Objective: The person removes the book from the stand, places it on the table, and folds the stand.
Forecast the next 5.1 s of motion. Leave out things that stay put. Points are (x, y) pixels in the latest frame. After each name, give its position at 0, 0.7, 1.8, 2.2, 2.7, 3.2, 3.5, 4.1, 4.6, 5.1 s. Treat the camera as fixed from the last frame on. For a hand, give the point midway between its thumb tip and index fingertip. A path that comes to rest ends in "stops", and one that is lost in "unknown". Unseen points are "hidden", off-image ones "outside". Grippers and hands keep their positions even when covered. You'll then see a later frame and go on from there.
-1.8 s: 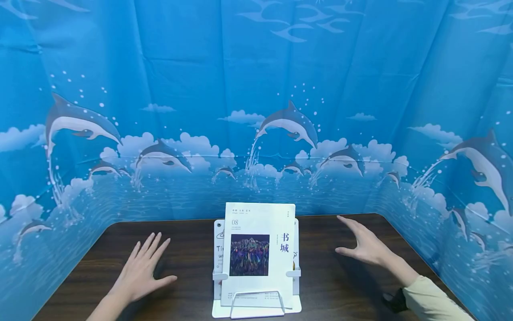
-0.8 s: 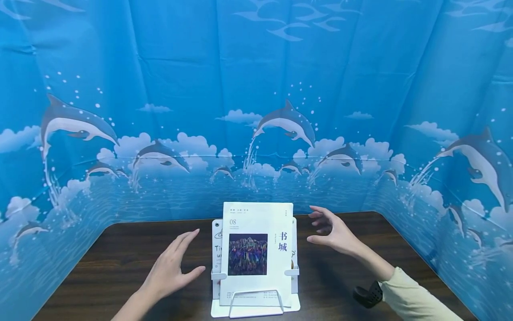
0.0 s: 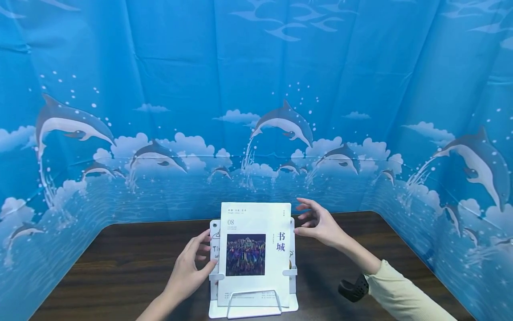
white book with dark cover picture: (255, 253) (255, 253) (254, 253) (254, 253) (255, 253) (257, 255) (257, 254) (257, 254) (254, 248) (253, 243)
left hand: (207, 246) (217, 248) (215, 251) (217, 251) (217, 250) (219, 250) (219, 251) (219, 251) (217, 247) (216, 241)
right hand: (290, 214) (284, 212) (283, 214) (283, 215) (284, 217) (286, 222) (285, 228) (284, 234) (282, 229) (281, 223)

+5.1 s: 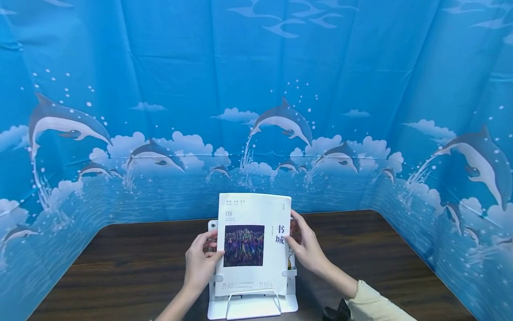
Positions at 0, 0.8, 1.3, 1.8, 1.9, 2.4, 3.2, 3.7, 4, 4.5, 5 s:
white book with dark cover picture: (252, 243) (252, 227) (254, 219) (262, 220) (265, 221) (283, 230) (311, 247) (325, 255) (331, 259) (338, 265) (343, 271)
left hand: (214, 242) (212, 227) (214, 220) (222, 221) (224, 222) (243, 229) (271, 245) (285, 252) (291, 257) (301, 268) (307, 277)
right hand: (281, 223) (281, 208) (285, 199) (292, 199) (294, 198) (310, 203) (334, 217) (345, 224) (348, 228) (355, 236) (358, 247)

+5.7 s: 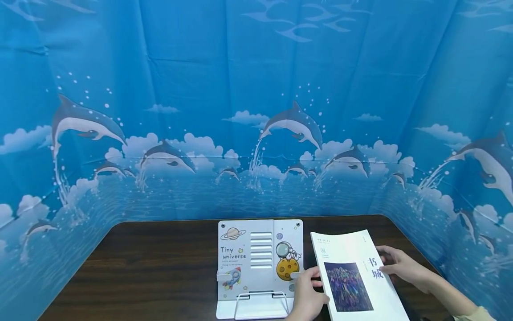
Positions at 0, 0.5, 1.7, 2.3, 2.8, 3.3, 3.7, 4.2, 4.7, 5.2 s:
white book with dark cover picture: (356, 279) (360, 283) (354, 288) stops
left hand: (320, 284) (326, 290) (323, 298) (325, 300) (322, 303) (326, 302) (329, 291) (277, 243) (223, 226) (211, 232)
right hand: (371, 259) (372, 263) (368, 273) (372, 278) (373, 280) (372, 278) (359, 257) (335, 245) (312, 241) (298, 241)

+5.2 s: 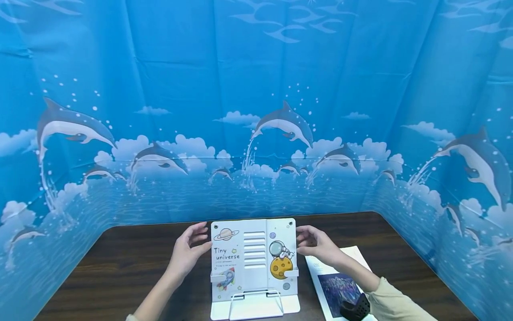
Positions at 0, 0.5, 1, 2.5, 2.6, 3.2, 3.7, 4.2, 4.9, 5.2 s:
left hand: (204, 233) (207, 242) (207, 243) (205, 254) (205, 257) (207, 271) (209, 275) (206, 259) (207, 251) (207, 254)
right hand: (291, 240) (285, 243) (285, 244) (281, 237) (281, 236) (276, 233) (272, 231) (277, 229) (284, 261) (276, 278)

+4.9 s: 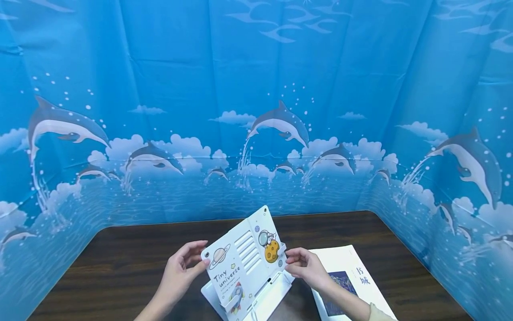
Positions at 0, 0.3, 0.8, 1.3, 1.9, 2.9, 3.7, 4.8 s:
left hand: (203, 251) (202, 254) (202, 255) (202, 254) (203, 256) (213, 269) (226, 275) (229, 275)
right hand: (280, 261) (272, 278) (266, 288) (260, 288) (260, 288) (263, 280) (264, 274) (265, 271)

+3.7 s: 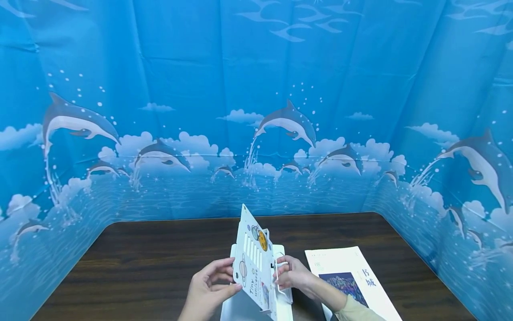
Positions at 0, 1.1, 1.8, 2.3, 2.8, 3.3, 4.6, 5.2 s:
left hand: (232, 273) (236, 272) (219, 272) (220, 278) (226, 284) (231, 287) (234, 288) (235, 288)
right hand: (269, 272) (270, 270) (263, 244) (243, 265) (238, 270) (239, 271) (243, 270) (265, 263)

